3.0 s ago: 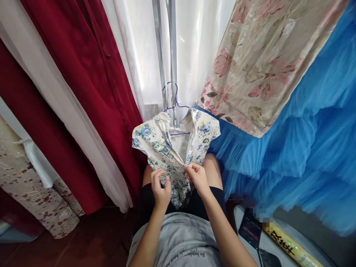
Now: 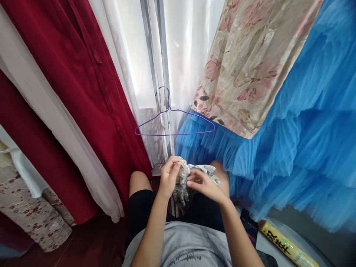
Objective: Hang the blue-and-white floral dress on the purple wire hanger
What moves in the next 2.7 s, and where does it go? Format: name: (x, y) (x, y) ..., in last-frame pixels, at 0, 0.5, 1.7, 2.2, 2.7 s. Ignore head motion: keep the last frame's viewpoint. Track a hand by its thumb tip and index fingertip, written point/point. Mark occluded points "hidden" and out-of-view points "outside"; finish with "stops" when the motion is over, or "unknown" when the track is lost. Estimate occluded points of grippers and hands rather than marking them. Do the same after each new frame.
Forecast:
blue-and-white floral dress: (185, 184) (194, 209) (180, 167) (176, 155) (174, 154)
left hand: (180, 163)/(184, 165) (187, 195)/(193, 205) (163, 154)/(163, 159) (142, 141)/(143, 142) (135, 133)/(141, 132)
right hand: (188, 185)/(187, 176) (194, 194)/(192, 196) (196, 118)/(194, 117) (193, 121)/(190, 120) (196, 120)/(195, 119)

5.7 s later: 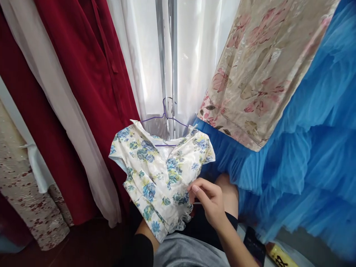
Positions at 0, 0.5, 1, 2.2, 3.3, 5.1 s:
blue-and-white floral dress: (162, 174) (164, 167) (163, 167) (170, 162) (174, 165) (174, 166)
right hand: (193, 186)/(188, 192) (176, 174)/(176, 178) unknown

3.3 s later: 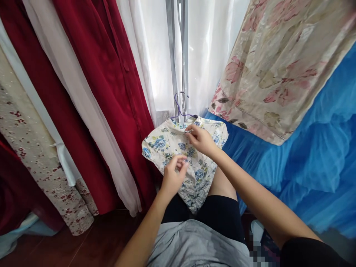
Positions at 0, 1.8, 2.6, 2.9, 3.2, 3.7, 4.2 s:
blue-and-white floral dress: (188, 159) (187, 161) (204, 192) (219, 200) (219, 192) (208, 160) (189, 163)
left hand: (187, 164)/(188, 160) (147, 147)/(145, 151) (207, 178)/(207, 177) (199, 204)/(198, 200) (195, 190)/(194, 191) (191, 168)/(188, 169) (159, 164)/(158, 166)
right hand: (187, 134)/(185, 132) (176, 157)/(180, 162) (207, 171)/(204, 171) (227, 185)/(224, 187) (239, 172)/(234, 171) (216, 122)/(217, 124) (196, 127)/(192, 130)

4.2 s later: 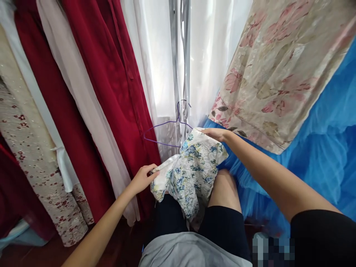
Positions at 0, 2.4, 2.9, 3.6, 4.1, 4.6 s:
blue-and-white floral dress: (190, 171) (158, 162) (171, 149) (191, 170) (184, 166) (191, 160)
purple wire hanger: (176, 131) (179, 140) (182, 133) (191, 118) stops
left hand: (160, 171)/(159, 173) (211, 136)/(207, 147) unknown
right hand: (197, 134)/(193, 137) (199, 169)/(215, 143) (208, 145)/(219, 131) (223, 171)/(232, 163) (192, 169)/(194, 179) (195, 178)/(197, 188)

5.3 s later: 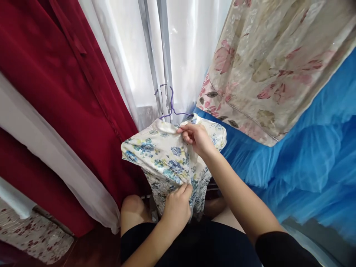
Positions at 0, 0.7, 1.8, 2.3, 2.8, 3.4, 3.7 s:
blue-and-white floral dress: (175, 162) (181, 166) (194, 165) (202, 231) (204, 209) (167, 168) (177, 165)
left hand: (184, 198)/(196, 190) (173, 127)/(176, 130) (149, 177)/(154, 184) (202, 196)/(212, 198) (151, 191)/(146, 190) (145, 137)/(144, 140) (155, 131)/(152, 132)
right hand: (182, 124)/(181, 131) (179, 138)/(180, 148) (202, 177)/(197, 177) (215, 214)/(211, 223) (227, 214)/(220, 207) (193, 150)/(186, 150) (212, 147)/(203, 133)

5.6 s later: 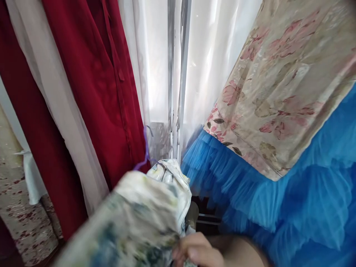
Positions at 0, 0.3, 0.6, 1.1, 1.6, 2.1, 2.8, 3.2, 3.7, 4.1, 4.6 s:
blue-and-white floral dress: hidden hidden hidden (163, 188) (165, 186) (166, 177) (171, 175) (170, 180) (164, 174) (177, 179) (164, 219)

